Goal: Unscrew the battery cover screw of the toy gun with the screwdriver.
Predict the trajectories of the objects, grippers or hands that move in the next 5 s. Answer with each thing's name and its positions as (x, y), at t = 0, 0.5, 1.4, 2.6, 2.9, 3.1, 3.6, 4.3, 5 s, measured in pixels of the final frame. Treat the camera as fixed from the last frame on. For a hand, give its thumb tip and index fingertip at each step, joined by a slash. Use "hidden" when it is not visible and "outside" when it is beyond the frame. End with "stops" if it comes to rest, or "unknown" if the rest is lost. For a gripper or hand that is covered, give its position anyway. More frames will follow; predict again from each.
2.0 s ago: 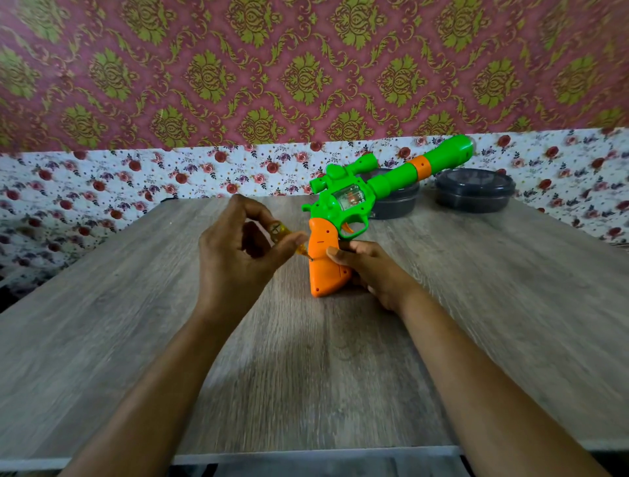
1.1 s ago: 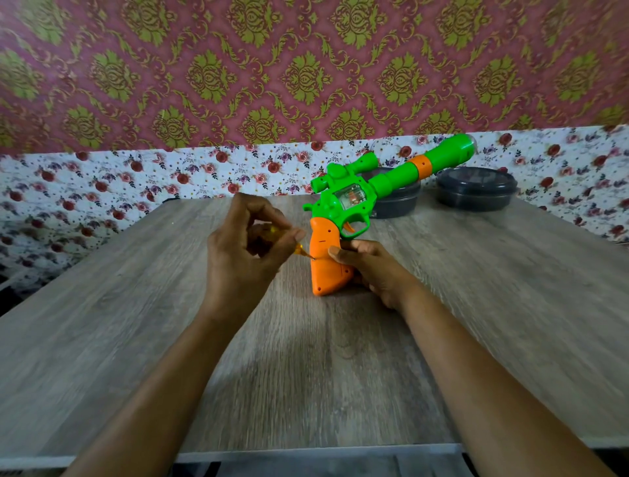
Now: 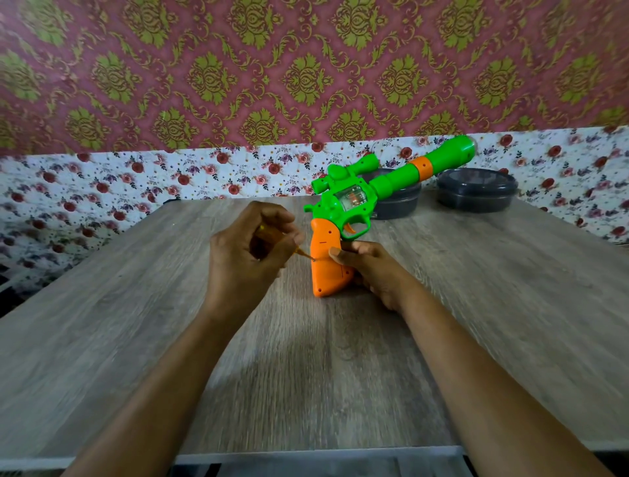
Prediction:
green and orange toy gun: (365, 195) (364, 195) (310, 163) (200, 203) (225, 187) (229, 181) (277, 161) (372, 190) (362, 193)
yellow-handled screwdriver: (282, 239) (289, 233) (256, 281) (247, 284) (251, 280) (253, 279) (250, 275) (266, 221) (282, 230)
orange battery cover: (325, 263) (325, 263) (299, 257) hidden hidden hidden (278, 256) (322, 257) (320, 260)
left hand: (303, 228)/(293, 217) (314, 233)/(287, 221) (271, 259)/(284, 267) (267, 258)/(273, 251) (270, 262)/(275, 259) (270, 261)/(272, 258) (260, 252)/(265, 253) (265, 210)/(239, 176) (281, 220)/(266, 190)
right hand: (329, 252)/(320, 246) (329, 252)/(320, 246) (294, 250)/(304, 241) (264, 250)/(253, 215) (267, 247)/(267, 226) (265, 244)/(266, 222) (276, 245)/(281, 233) (327, 244)/(323, 239) (323, 248)/(319, 240)

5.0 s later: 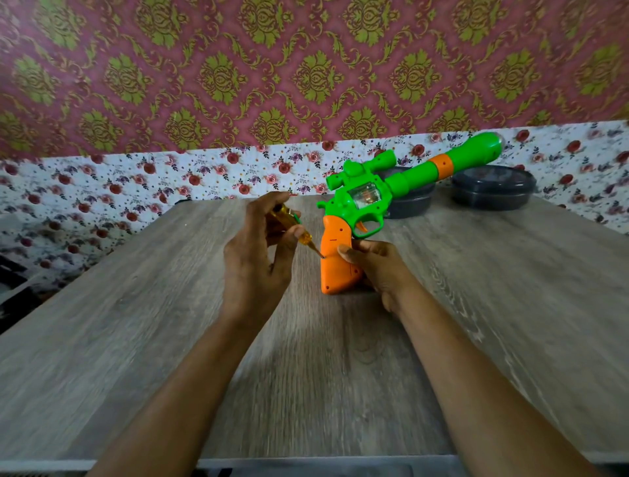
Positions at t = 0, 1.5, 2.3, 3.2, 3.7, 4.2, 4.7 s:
left hand: (298, 220)/(283, 190) (295, 222)/(298, 186) (285, 223)/(296, 184) (289, 214)/(290, 186) (294, 213)/(297, 192) (311, 222)/(279, 209) (279, 219)/(284, 175)

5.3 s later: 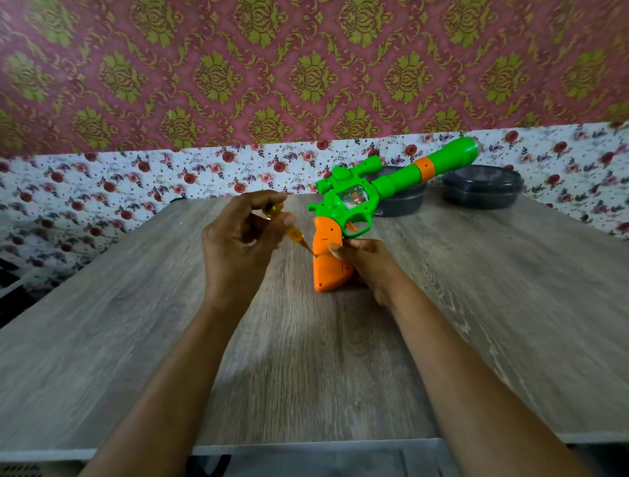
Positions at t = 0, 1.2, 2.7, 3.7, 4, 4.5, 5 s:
green and orange toy gun: (366, 194) (366, 194) (308, 158) (310, 166) (346, 176) (355, 187) (356, 189)
yellow-handled screwdriver: (291, 230) (291, 227) (269, 272) (264, 259) (244, 246) (242, 241) (251, 248)
orange battery cover: (326, 260) (327, 260) (306, 254) (306, 256) (314, 258) stops
left hand: (287, 209)/(284, 189) (289, 213)/(275, 202) (291, 257)/(303, 258) (271, 279)/(283, 274) (246, 259)/(241, 259) (239, 247)/(241, 248) (239, 248)/(246, 249)
right hand: (329, 249)/(326, 243) (329, 248)/(327, 242) (303, 248)/(305, 230) (302, 248)/(309, 236) (310, 245)/(314, 245) (317, 245)/(316, 234) (319, 244)/(318, 233)

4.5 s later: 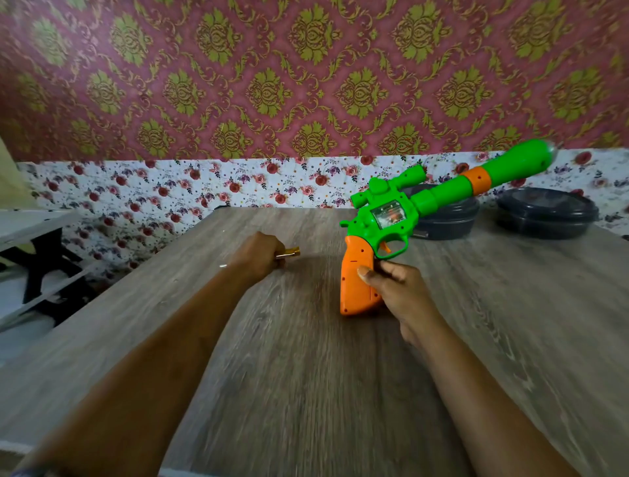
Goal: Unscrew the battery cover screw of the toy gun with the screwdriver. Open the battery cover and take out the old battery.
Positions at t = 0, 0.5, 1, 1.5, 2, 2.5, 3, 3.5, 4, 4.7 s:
green and orange toy gun: (403, 210) (404, 213) (404, 214) (416, 224) (417, 226) (415, 226) (417, 220) (419, 215) (422, 216) (425, 220)
yellow-handled screwdriver: (281, 255) (289, 263) (249, 225) (221, 275) (226, 284) (222, 294) stops
orange battery cover: (353, 282) (354, 283) (357, 284) (362, 287) (362, 292) (360, 297) (357, 289) (352, 290) (347, 288) (302, 251)
left hand: (278, 261)/(280, 262) (278, 262)/(284, 264) (257, 223)/(260, 213) (211, 283)/(218, 279) (231, 298)/(223, 303) (343, 293)/(334, 265) (354, 300)/(355, 277) (349, 302)/(357, 279) (343, 297)/(345, 280) (290, 254)/(296, 246)
right hand: (359, 269)/(358, 256) (360, 267)/(359, 255) (361, 268)/(361, 257) (367, 275)/(370, 266) (368, 281)/(372, 271) (365, 286)/(366, 275) (364, 276)/(359, 273) (360, 284)/(360, 271) (361, 283)/(361, 272) (365, 282)/(364, 273)

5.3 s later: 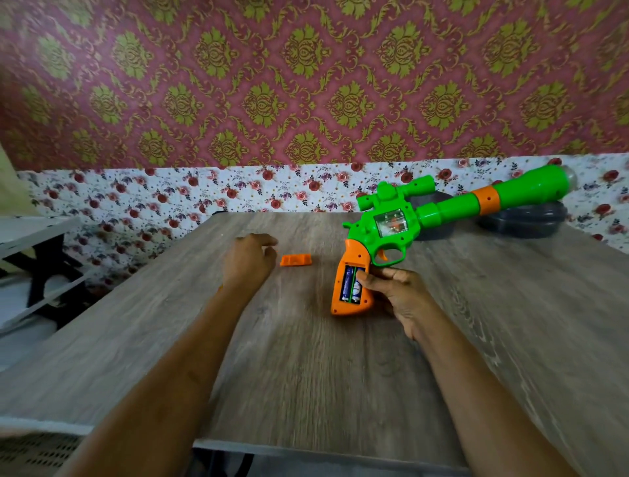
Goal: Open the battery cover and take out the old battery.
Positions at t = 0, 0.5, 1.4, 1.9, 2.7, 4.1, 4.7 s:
green and orange toy gun: (405, 220) (405, 221) (399, 218) (400, 212) (399, 219) (409, 229) (413, 238)
yellow-handled screwdriver: (231, 277) (237, 265) (323, 256) (326, 255) (328, 253) (346, 280) (357, 322)
left hand: (267, 246)/(273, 237) (233, 262)/(228, 260) (323, 243)/(316, 238) (326, 248)/(318, 239) (337, 253)/(334, 244) (376, 287)/(350, 270) (368, 324)/(364, 306)
right hand: (354, 276)/(354, 269) (353, 279)/(353, 270) (356, 281)/(349, 271) (360, 276)/(360, 254) (360, 279)/(354, 261) (362, 280)/(354, 270) (365, 275)/(361, 272)

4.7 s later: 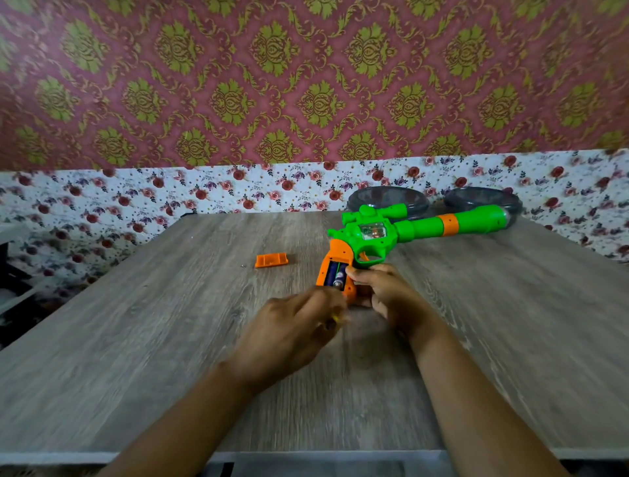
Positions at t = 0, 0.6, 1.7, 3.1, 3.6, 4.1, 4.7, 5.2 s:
green and orange toy gun: (386, 232) (379, 223) (380, 221) (400, 225) (409, 235) (395, 218) (387, 206) (390, 211)
yellow-handled screwdriver: (336, 317) hidden (315, 287) (297, 263) (289, 255) (304, 264) (328, 277) (323, 274)
left hand: (346, 318)/(342, 301) (317, 237)/(314, 240) (330, 281)/(327, 278) (285, 243)/(275, 244) (272, 241)/(263, 241) (322, 266)/(313, 271) (336, 282)/(326, 280) (327, 275)/(334, 267)
right hand: (341, 271)/(338, 268) (339, 273)/(337, 265) (337, 270)/(331, 262) (349, 265)/(348, 262) (354, 258)/(356, 255) (344, 263)/(340, 256) (338, 259)/(335, 248) (339, 261)/(337, 253)

